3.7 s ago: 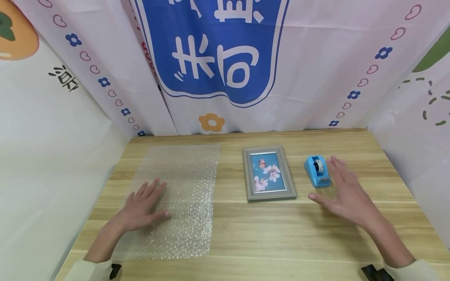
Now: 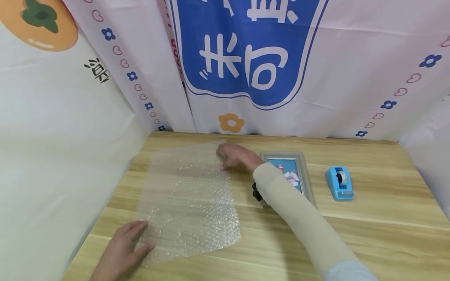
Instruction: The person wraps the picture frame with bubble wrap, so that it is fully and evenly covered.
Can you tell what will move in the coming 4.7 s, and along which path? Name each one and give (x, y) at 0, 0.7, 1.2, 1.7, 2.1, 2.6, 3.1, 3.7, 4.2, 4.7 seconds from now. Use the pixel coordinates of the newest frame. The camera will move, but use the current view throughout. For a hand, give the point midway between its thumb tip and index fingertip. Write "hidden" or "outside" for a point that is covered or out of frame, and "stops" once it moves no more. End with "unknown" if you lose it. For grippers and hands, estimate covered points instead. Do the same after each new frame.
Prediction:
left hand: (145, 233) (149, 236) (149, 234) (165, 205) (188, 181) (234, 166) (256, 164) (261, 168) (261, 166) (256, 163)
right hand: (212, 160) (213, 158) (216, 153) (259, 153) (290, 155) (303, 161) (303, 167) (300, 171) (299, 172) (295, 169)

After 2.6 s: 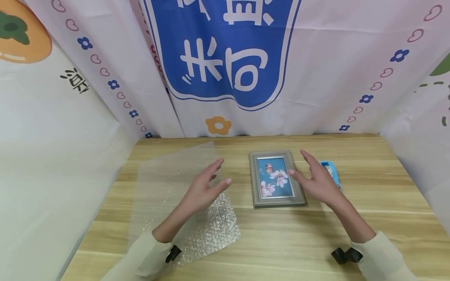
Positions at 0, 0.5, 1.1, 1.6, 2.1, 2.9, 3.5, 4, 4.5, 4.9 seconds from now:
gray picture frame with blue floral picture: (276, 178) (276, 178) (276, 178) (275, 178) (268, 175) (243, 173) (207, 178) (185, 183) (174, 190) (173, 193)
left hand: (221, 169) (244, 165) (250, 168) (249, 167) (244, 164) (218, 161) (181, 163) (160, 168) (149, 173) (149, 175)
right hand: (289, 159) (290, 165) (287, 169) (286, 170) (282, 168) (257, 167) (219, 175) (194, 185) (182, 193) (181, 197)

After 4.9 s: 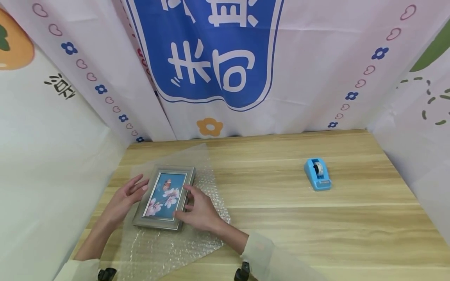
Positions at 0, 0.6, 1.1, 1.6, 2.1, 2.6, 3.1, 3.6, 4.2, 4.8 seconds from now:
clear bubble wrap sheet: (174, 206) (174, 206) (174, 206) (174, 206) (174, 206) (175, 206) (192, 206) (215, 205) (234, 203) (236, 203)
gray picture frame with blue floral picture: (165, 197) (166, 197) (168, 197) (168, 197) (168, 197) (169, 197) (185, 197) (206, 196) (227, 194) (230, 194)
left hand: (140, 179) (140, 179) (144, 181) (144, 182) (137, 182) (144, 189) (157, 191) (174, 191) (192, 190) (195, 190)
right hand: (173, 200) (175, 200) (176, 199) (177, 199) (191, 202) (198, 219) (217, 216) (240, 213) (263, 211) (266, 210)

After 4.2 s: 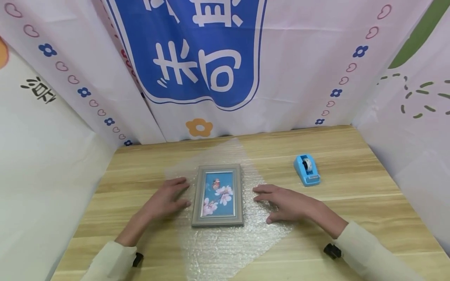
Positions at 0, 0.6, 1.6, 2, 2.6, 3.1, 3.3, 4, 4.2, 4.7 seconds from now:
left hand: (183, 191) (186, 192) (186, 192) (184, 194) (182, 219) (186, 247) (187, 249) (185, 242) stops

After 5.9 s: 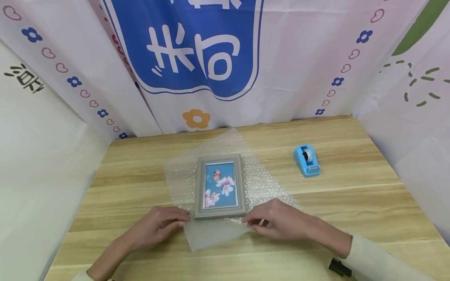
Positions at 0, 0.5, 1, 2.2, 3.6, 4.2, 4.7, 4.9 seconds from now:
clear bubble wrap sheet: (226, 194) (225, 187) stops
left hand: (181, 222) (182, 215) (185, 203) (198, 191) (208, 196) (208, 200) stops
right hand: (241, 225) (242, 196) (244, 188) (243, 188) (221, 211) (220, 210) (225, 146) (228, 138)

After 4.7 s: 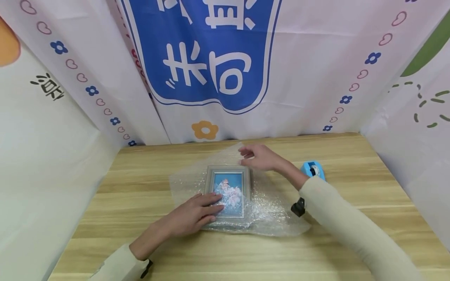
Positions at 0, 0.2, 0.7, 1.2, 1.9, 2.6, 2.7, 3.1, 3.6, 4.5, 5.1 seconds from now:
right hand: (232, 157) (236, 149) (237, 146) (234, 151) (229, 169) (230, 180) (230, 181) (230, 186) (230, 195) (229, 194) (224, 194)

